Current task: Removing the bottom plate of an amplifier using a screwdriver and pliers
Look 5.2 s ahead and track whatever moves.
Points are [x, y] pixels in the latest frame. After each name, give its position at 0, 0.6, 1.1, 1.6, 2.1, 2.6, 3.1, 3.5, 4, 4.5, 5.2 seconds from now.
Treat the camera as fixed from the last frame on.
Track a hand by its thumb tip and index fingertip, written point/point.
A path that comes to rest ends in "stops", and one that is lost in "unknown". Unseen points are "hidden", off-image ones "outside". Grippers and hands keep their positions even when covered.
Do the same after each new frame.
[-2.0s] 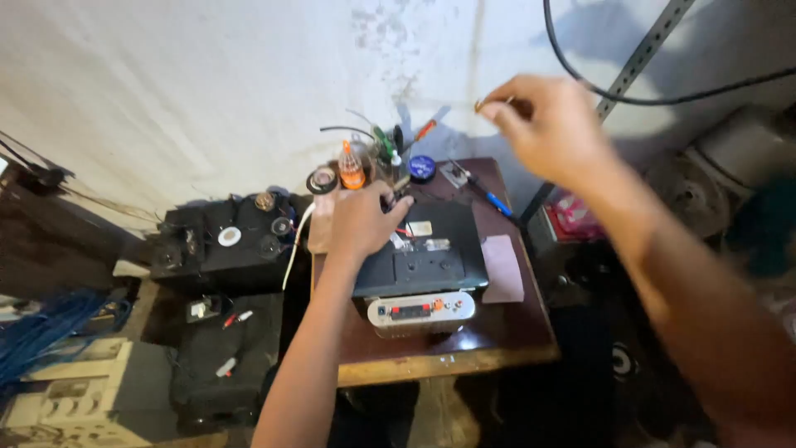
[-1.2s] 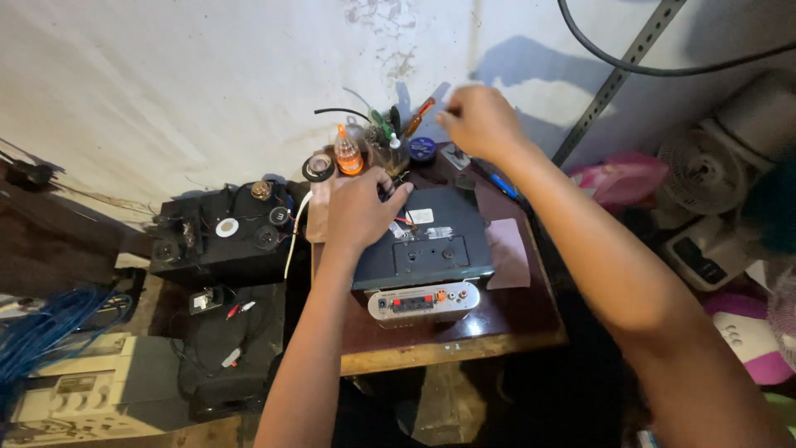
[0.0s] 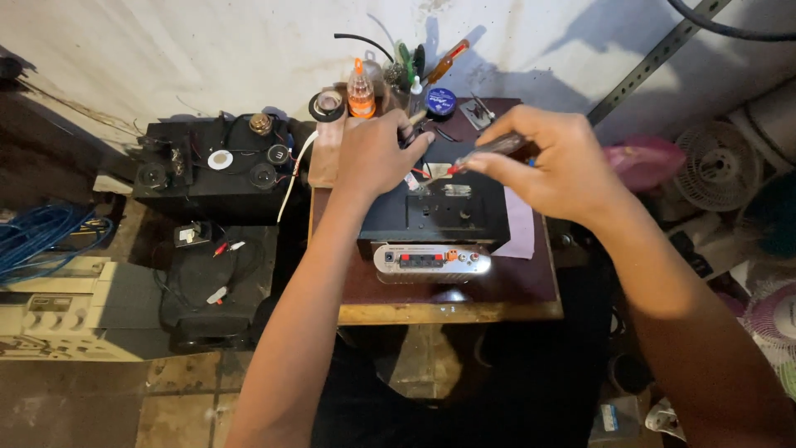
screwdriver with clear handle and red collar: [483, 154] [467, 162] hidden hidden hidden hidden hidden hidden [507, 201] [496, 204] [483, 217]
left hand: [430, 137]/[403, 145] [432, 136]/[403, 146] [406, 148]/[394, 148] [406, 146]/[398, 145] [416, 140]/[403, 139] [414, 147]/[399, 141] [416, 151]/[404, 143] [418, 144]/[401, 145] [433, 136]/[403, 148] stops
right hand: [472, 163]/[479, 148] [455, 169]/[463, 158] [413, 179]/[429, 164] [473, 167]/[436, 174] [418, 178]/[428, 162] [414, 179]/[422, 162] [440, 174]/[449, 171] [427, 173]/[430, 164] [506, 203]/[510, 196] [500, 204]/[502, 196] [487, 213]/[512, 195]

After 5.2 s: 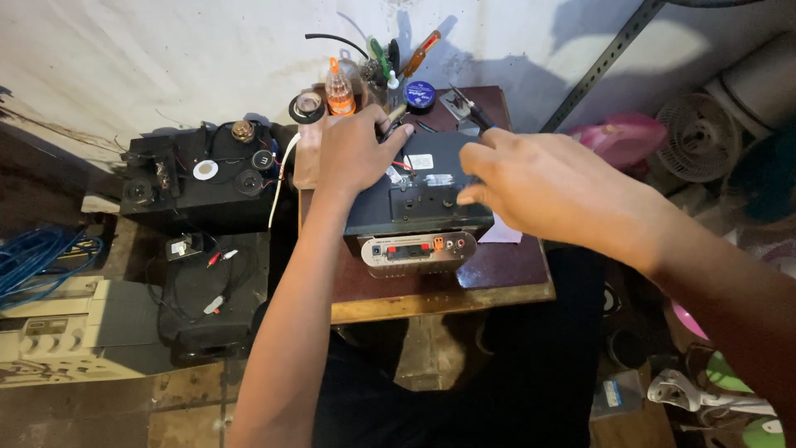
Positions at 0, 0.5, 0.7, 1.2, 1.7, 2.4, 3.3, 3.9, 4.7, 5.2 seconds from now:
screwdriver with clear handle and red collar: [463, 202] [491, 107] [470, 122] [469, 153] [464, 150] [469, 201] [511, 199] [485, 202] hidden hidden
left hand: [410, 128]/[383, 140] [375, 96]/[376, 88] [431, 118]/[435, 114] [382, 112]/[401, 142] [412, 164]/[435, 156] [480, 227]/[487, 151] [376, 167]/[385, 157] [380, 169]/[389, 162] [385, 177]/[390, 170] [382, 176]/[390, 170]
right hand: [465, 197]/[488, 177] [523, 110]/[514, 95] [499, 127]/[487, 116] [493, 165]/[486, 148] [505, 150]/[494, 132] [485, 208]/[473, 188] [513, 203]/[499, 198] [495, 200]/[497, 205] [486, 198]/[477, 201] [479, 202]/[487, 210]

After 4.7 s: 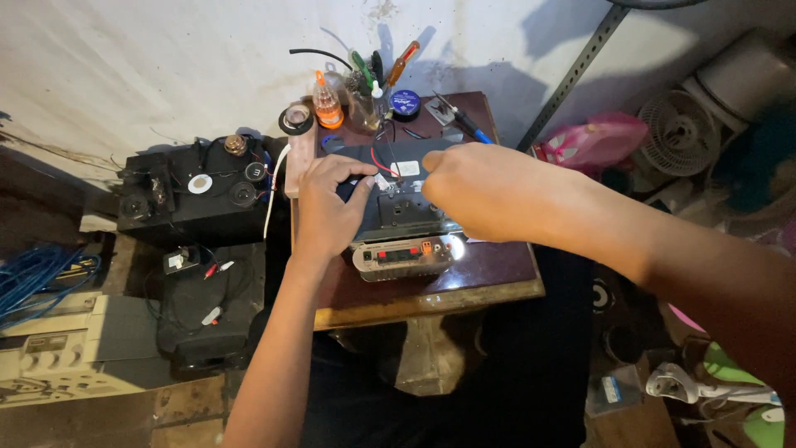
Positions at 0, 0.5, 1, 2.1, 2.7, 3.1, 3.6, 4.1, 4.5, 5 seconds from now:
left hand: [371, 181]/[375, 175] [368, 181]/[375, 174] [369, 181]/[374, 174] [462, 212]/[461, 213] [460, 213]/[462, 208] [459, 217]/[457, 210] [459, 211]/[460, 203] [457, 218]/[455, 210] [458, 216]/[457, 209] [458, 224]/[456, 212]
right hand: [465, 197]/[457, 200] [460, 201]/[468, 208] [443, 210]/[455, 210] [461, 202]/[472, 189] [488, 198]/[482, 194] [473, 193]/[463, 184] [469, 194]/[454, 175] [447, 198]/[464, 174] [453, 205]/[461, 169] [469, 196]/[467, 185]

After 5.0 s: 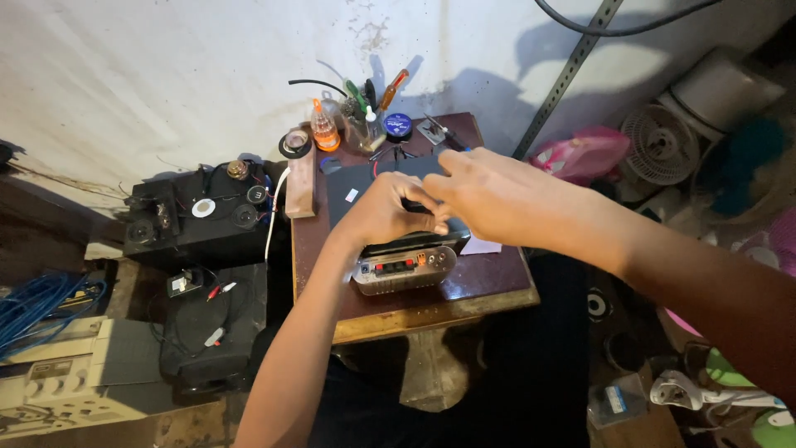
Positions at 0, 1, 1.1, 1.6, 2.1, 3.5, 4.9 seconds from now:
screwdriver with clear handle and red collar: hidden hidden hidden hidden [436, 207] hidden [468, 183]
left hand: [449, 235]/[446, 224] [452, 241]/[447, 224] [450, 240]/[445, 225] [445, 236]/[441, 217] [443, 237]/[441, 222] [439, 237]/[440, 229] [429, 228]/[447, 223]
right hand: [458, 209]/[456, 198] [445, 215]/[442, 202] [450, 206]/[451, 199] [448, 200]/[450, 193] [445, 200]/[439, 206] [445, 207]/[452, 194] [470, 176]/[473, 166]

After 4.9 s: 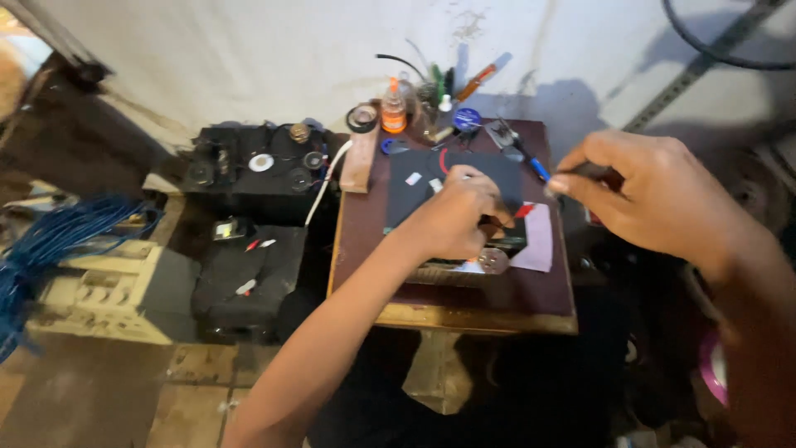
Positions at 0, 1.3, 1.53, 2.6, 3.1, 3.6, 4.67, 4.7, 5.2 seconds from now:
small round copper-coloured speaker magnet: [298, 132] [298, 132] [298, 132] [298, 132] [297, 125] [300, 127] [298, 123] [298, 123] [282, 113]
left hand: [490, 230]/[511, 230] [489, 230]/[502, 233] [480, 223]/[499, 233] [489, 202]/[486, 173] [296, 122]/[287, 118] [303, 122]/[296, 124] [298, 119]/[295, 120] [298, 119]/[295, 120] [277, 112]/[276, 111]
right hand: [559, 187]/[563, 178] [529, 241]/[525, 234] [522, 244]/[517, 239] [524, 249]/[520, 238] [525, 258]/[520, 241] [525, 256]/[524, 238] [520, 254]/[520, 240] [519, 253]/[520, 240] [527, 258]/[524, 243]

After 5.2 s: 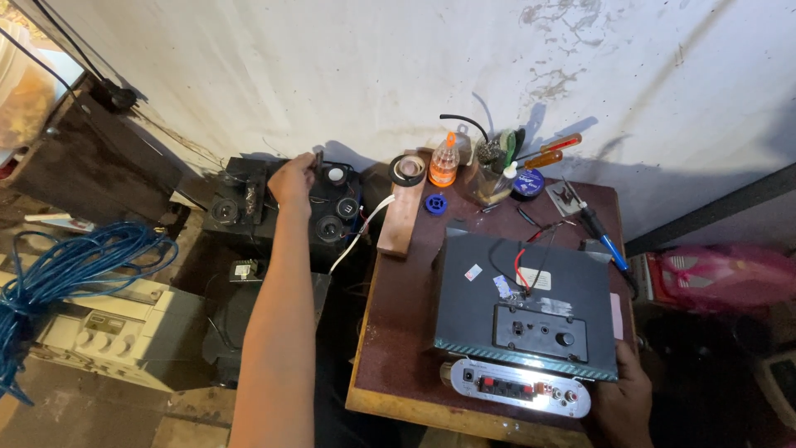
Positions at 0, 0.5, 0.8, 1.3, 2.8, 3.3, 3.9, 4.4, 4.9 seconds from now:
small round copper-coloured speaker magnet: [317, 159] [314, 158] [340, 189] [396, 299] hidden [403, 305] hidden hidden hidden
left hand: [312, 157]/[311, 155] [295, 149]/[314, 146] [349, 193]/[351, 177] [399, 301]/[395, 285] [473, 294]/[467, 291] [402, 311]/[401, 306] [498, 353]/[503, 350] [521, 355]/[520, 355] [512, 329]/[525, 320]
right hand: [591, 362]/[587, 342] [595, 363]/[587, 344] [593, 358]/[584, 342] [598, 348]/[586, 336] [605, 345]/[595, 335] [604, 344]/[592, 335] [605, 346]/[592, 337] [604, 340]/[600, 328] [611, 336]/[611, 316]

